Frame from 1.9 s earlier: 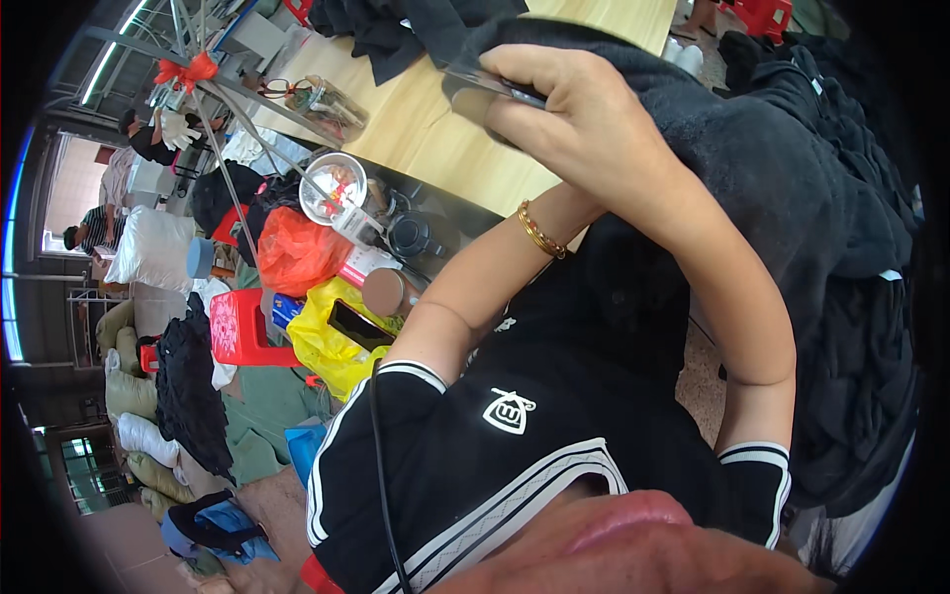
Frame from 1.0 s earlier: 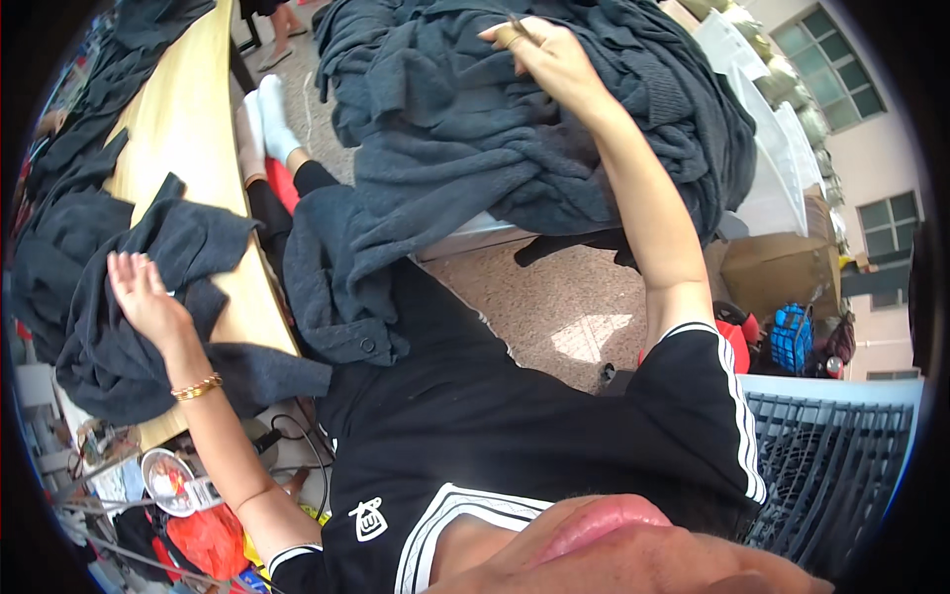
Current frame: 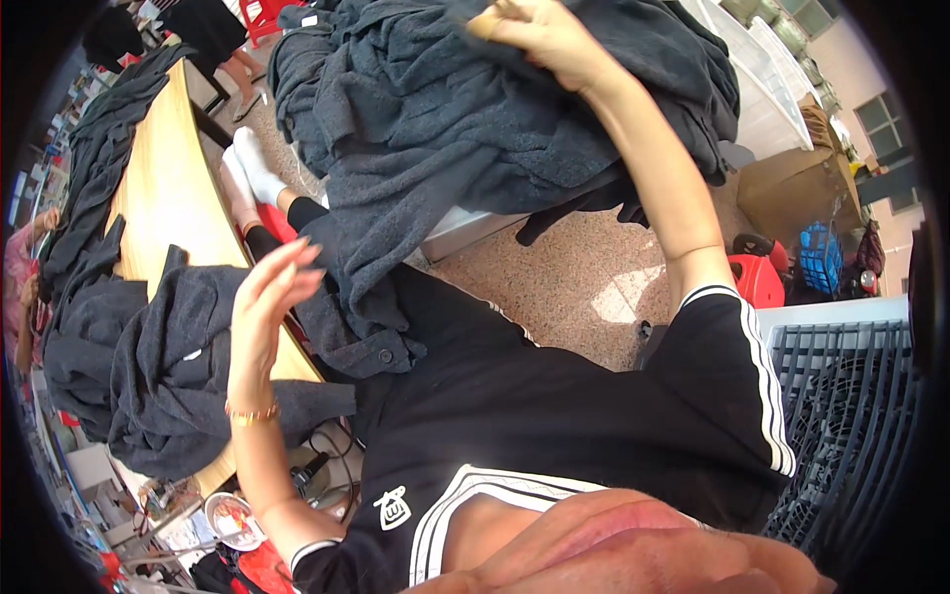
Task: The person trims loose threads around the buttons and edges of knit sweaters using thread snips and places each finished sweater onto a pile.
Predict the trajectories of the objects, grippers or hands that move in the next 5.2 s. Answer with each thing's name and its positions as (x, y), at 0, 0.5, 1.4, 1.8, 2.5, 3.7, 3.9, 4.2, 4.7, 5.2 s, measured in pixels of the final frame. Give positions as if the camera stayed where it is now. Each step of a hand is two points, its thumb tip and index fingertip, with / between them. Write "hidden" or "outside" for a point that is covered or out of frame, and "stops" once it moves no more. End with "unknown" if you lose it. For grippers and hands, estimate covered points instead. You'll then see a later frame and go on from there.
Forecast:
metal thread snips: (508, 10) (329, 293) (382, 251) (432, 178) (368, 387) (439, 220) (442, 213) (437, 213) (434, 214) (428, 226)
dark gray buttoned knit sweater: (497, 89) (360, 232) (340, 315) (290, 351) (306, 384) (285, 352) (291, 353) (294, 365) (339, 334) (331, 340)
left hand: (288, 267)/(302, 243) (242, 255)/(263, 244) (336, 345)/(287, 302) (124, 372)/(129, 353) (181, 353)/(142, 349) (152, 376)/(147, 362) (153, 381)/(148, 368) (151, 395)/(135, 383) (352, 317)/(385, 306) (323, 317)/(327, 316)
right hand: (476, 27)/(479, 36) (315, 323)/(309, 325) (377, 251)/(355, 237) (410, 188)/(378, 180) (382, 415)/(335, 405) (430, 230)/(416, 242) (431, 229)/(417, 240) (429, 234)/(414, 239) (426, 235)/(408, 239) (425, 238)/(401, 228)

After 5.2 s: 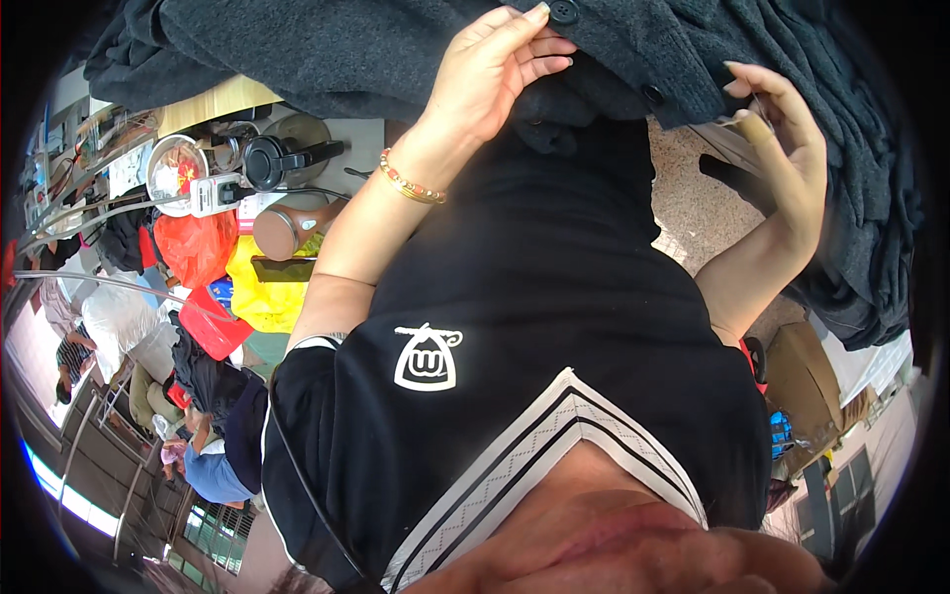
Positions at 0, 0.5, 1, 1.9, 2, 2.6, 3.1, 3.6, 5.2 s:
metal thread snips: (760, 113) (627, 45) (615, 38) (608, 29) (605, 26) (628, 31) (670, 27) (743, 63) (744, 95)
dark gray buttoned knit sweater: (497, 45) (423, 42) (430, 45) (423, 39) (419, 37) (454, 9) (453, 9) (483, 41) outside
left hand: (532, 17)/(539, 22) (530, 8)/(537, 23) (553, 18)/(568, 19) (551, 17)/(563, 26) (552, 17)/(563, 26) (567, 22)/(578, 33) (529, 9)/(535, 13) (525, 26)/(531, 12) outside
right hand: (743, 112)/(734, 72) (625, 67)/(619, 16) (615, 57)/(604, 14) (606, 49)/(610, 8) (605, 46)/(607, 5) (622, 44)/(621, 11) (663, 41)/(665, 6) (746, 52)/(744, 15) (750, 77)/(752, 49)

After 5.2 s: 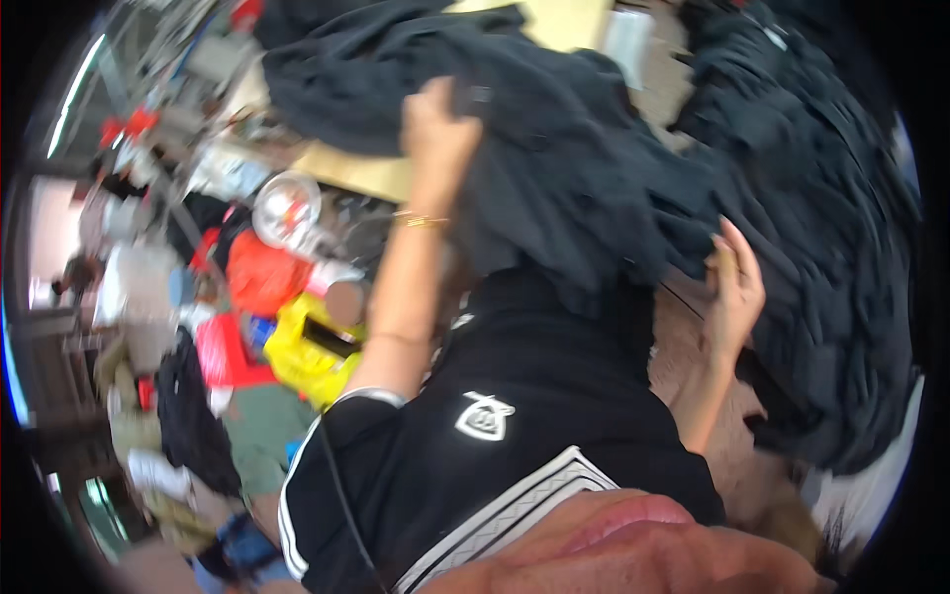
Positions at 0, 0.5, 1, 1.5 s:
metal thread snips: (717, 260) (803, 263) hidden hidden
dark gray buttoned knit sweater: (527, 141) (490, 77) (480, 65) (480, 65)
left hand: (465, 116)/(442, 80) (264, 2)/outside (218, 7)/(226, 12) outside
right hand: (720, 244)/(725, 223) (792, 260)/(799, 235) (889, 212)/(896, 214) (877, 170)/(884, 182)

